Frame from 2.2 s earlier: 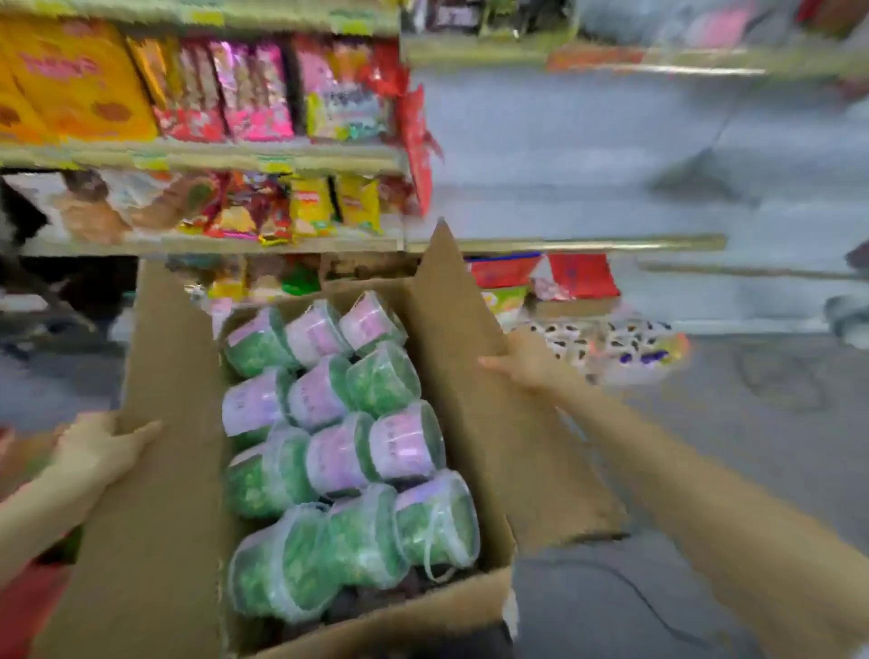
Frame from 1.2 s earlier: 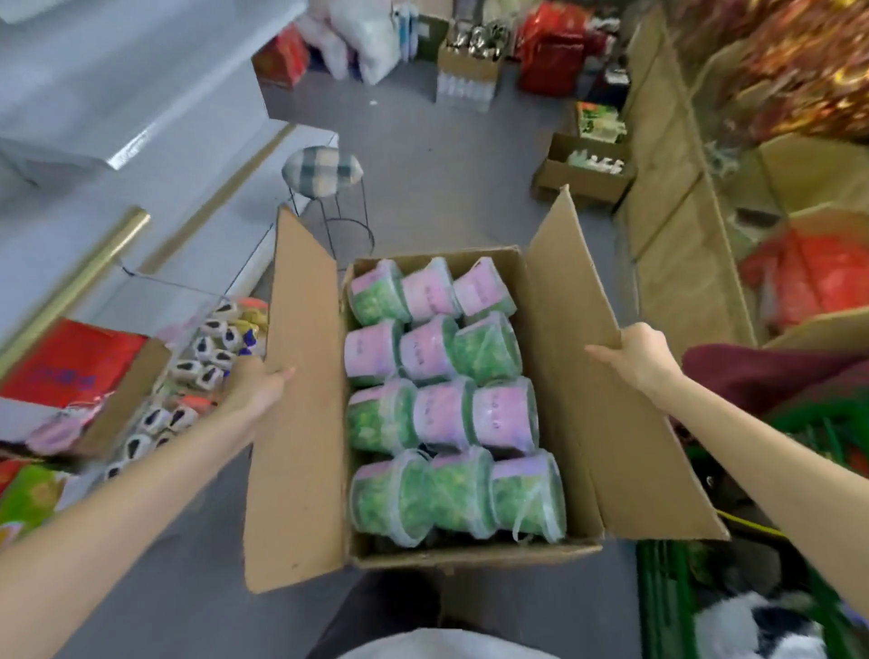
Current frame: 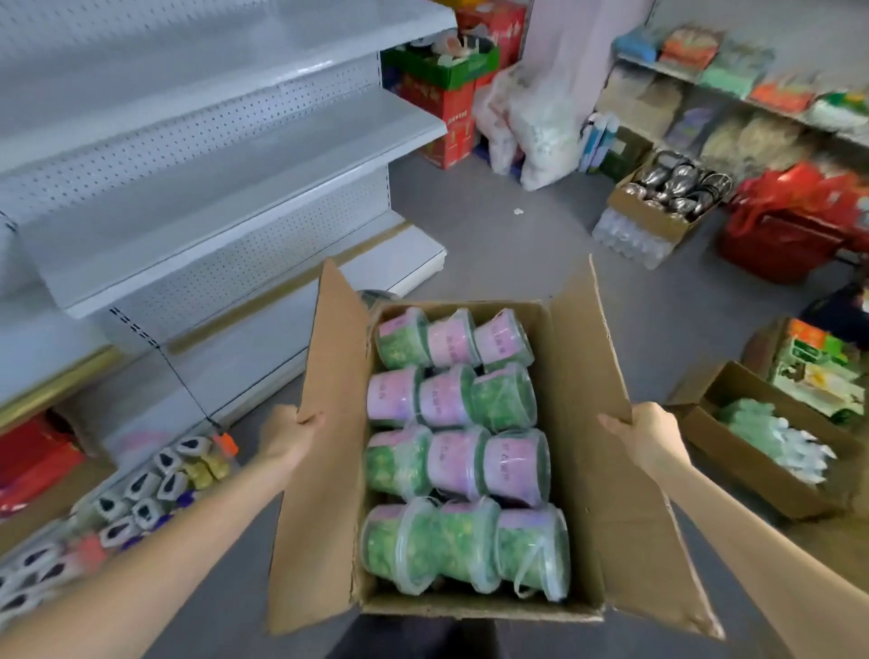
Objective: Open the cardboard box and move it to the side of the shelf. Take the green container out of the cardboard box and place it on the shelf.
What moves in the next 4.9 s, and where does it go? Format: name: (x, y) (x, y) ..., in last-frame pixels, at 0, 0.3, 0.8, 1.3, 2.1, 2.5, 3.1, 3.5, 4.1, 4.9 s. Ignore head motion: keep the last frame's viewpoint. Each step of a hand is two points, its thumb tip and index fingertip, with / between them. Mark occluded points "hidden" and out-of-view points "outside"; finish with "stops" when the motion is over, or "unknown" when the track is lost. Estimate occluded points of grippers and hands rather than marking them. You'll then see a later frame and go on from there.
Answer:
cardboard box: (468, 455) (481, 346) (490, 241) (459, 247) (400, 268) (389, 266) (382, 279) (379, 273) (333, 242) (333, 242)
green tub with pink label: (399, 543) (399, 543) (399, 543) (399, 543) (399, 543) (399, 543) (399, 543) (399, 543) (440, 260) (439, 257)
green tub with pink label: (531, 549) (531, 549) (531, 549) (531, 549) (531, 549) (531, 549) (531, 549) (531, 549) (400, 233) (401, 231)
left hand: (323, 410)/(303, 414) (368, 320)/(362, 336) (419, 230)/(417, 239) (459, 273)/(470, 282) (424, 304)/(434, 300) (417, 294)/(423, 294) (436, 295)/(448, 316) (430, 270)/(426, 284) (435, 257)/(440, 282) (437, 259)/(431, 273)
right hand: (601, 416)/(622, 441) (586, 297)/(603, 311) (553, 176)/(570, 183) (466, 162)/(477, 164) (380, 192)/(386, 193) (352, 194)/(362, 179) (335, 203)/(319, 202) (387, 211)/(372, 214) (405, 229)/(390, 232) (400, 222)/(389, 226)

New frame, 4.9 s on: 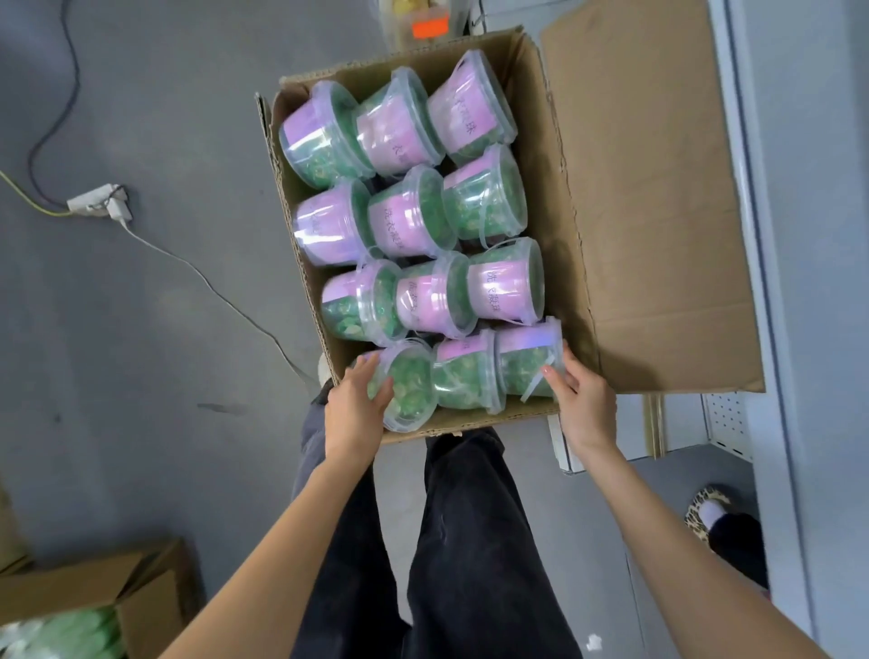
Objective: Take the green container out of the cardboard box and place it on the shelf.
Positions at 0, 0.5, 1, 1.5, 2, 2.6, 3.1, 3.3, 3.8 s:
green tub with pink label: (399, 385) (385, 313) outside outside outside outside outside outside outside
green tub with pink label: (530, 359) (480, 353) hidden hidden hidden hidden hidden hidden hidden
left hand: (387, 373)/(378, 347) (224, 239)/(247, 224) unknown
right hand: (546, 367)/(562, 345) (535, 342)/(556, 306) unknown

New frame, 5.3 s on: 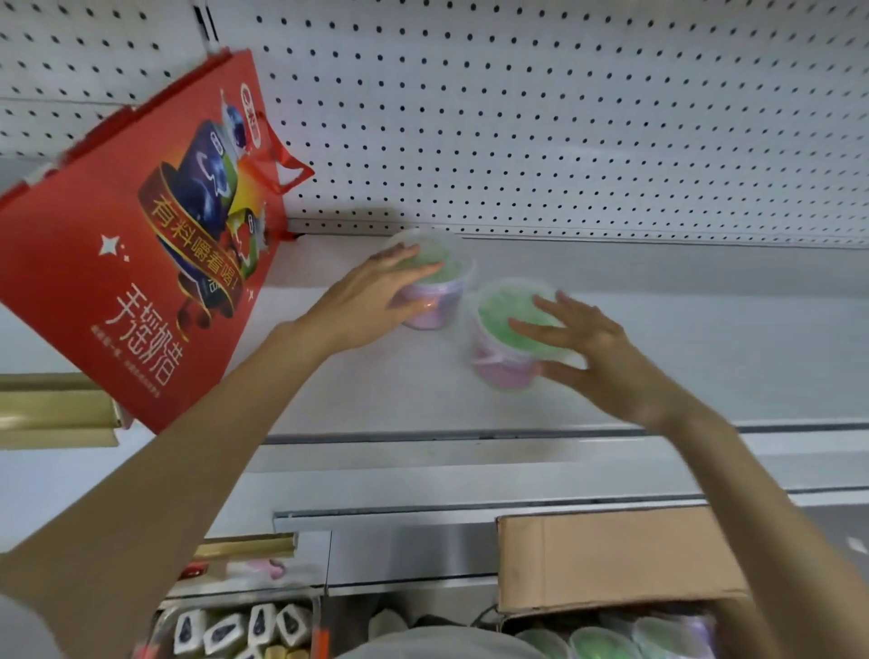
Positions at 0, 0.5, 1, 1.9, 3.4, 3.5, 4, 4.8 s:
green tub with pink label: (426, 280) (396, 273) (398, 273) (356, 223) stops
green tub with pink label: (513, 334) (499, 292) (483, 282) (435, 225) (442, 229) stops
green tub with pink label: (540, 645) (540, 645) (540, 645) (540, 645) (540, 645) (540, 645) (540, 645) outside
green tub with pink label: (668, 640) (668, 640) (668, 640) (668, 640) (668, 640) (668, 640) (668, 640) outside
left hand: (433, 299)/(441, 257) (386, 280)/(380, 246) (406, 288)/(401, 244) (356, 229)/(354, 196) (370, 289)/(368, 233) (387, 307)/(381, 257) (565, 624)/(568, 533) outside/(556, 657)
right hand: (526, 365)/(514, 311) (496, 299)/(497, 259) (491, 300)/(489, 254) (438, 235)/(434, 204) (460, 263)/(461, 197) (492, 295)/(490, 224) (705, 651)/(697, 544) outside

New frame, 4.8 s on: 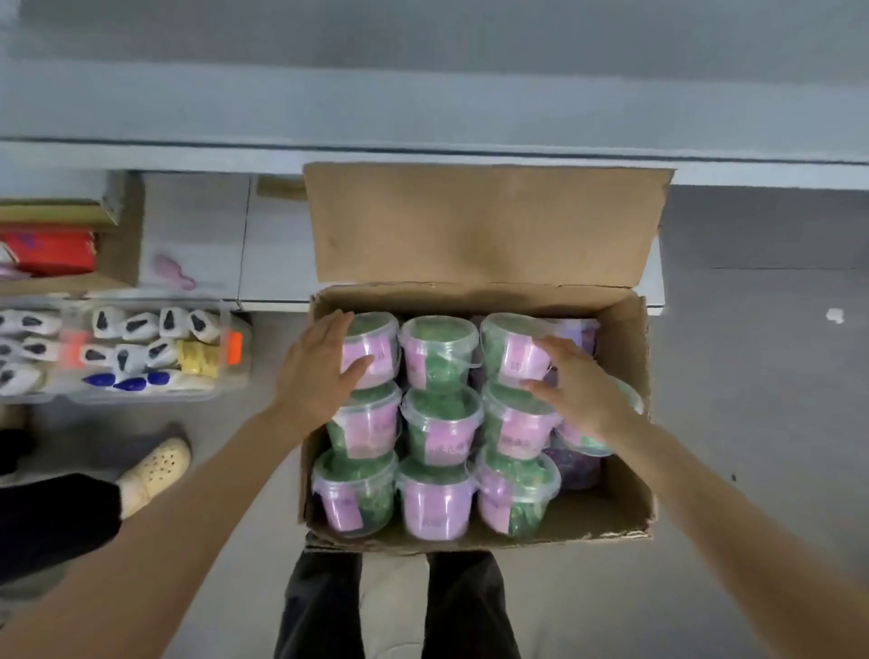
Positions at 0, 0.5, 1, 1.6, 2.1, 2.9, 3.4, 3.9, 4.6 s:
green tub with pink label: (368, 347) (372, 348) (302, 359) hidden hidden hidden hidden hidden hidden
green tub with pink label: (515, 348) (510, 348) (497, 356) hidden hidden hidden hidden hidden hidden
left hand: (369, 351)/(348, 307) (393, 332)/(385, 310) (334, 345)/(336, 308) unknown
right hand: (517, 381)/(533, 337) (504, 344)/(506, 322) (510, 331)/(510, 316) unknown

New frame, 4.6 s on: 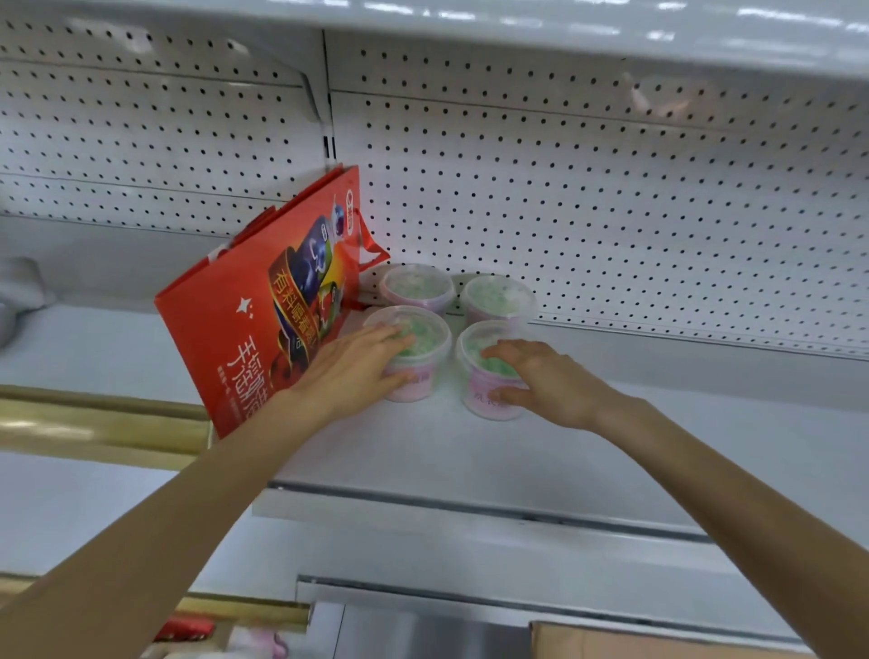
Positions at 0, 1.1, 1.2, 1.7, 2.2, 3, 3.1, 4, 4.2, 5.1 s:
green tub with pink label: outside outside outside outside outside outside outside outside outside (322, 635)
left hand: (418, 367)/(419, 324) (422, 373)/(427, 325) (428, 385)/(434, 327) (487, 587)/(493, 487) outside outside outside outside outside outside/(350, 566)
right hand: (491, 390)/(482, 346) (490, 384)/(478, 339) (489, 395)/(482, 337) (602, 636)/(608, 504) outside outside outside outside outside outside/(608, 612)

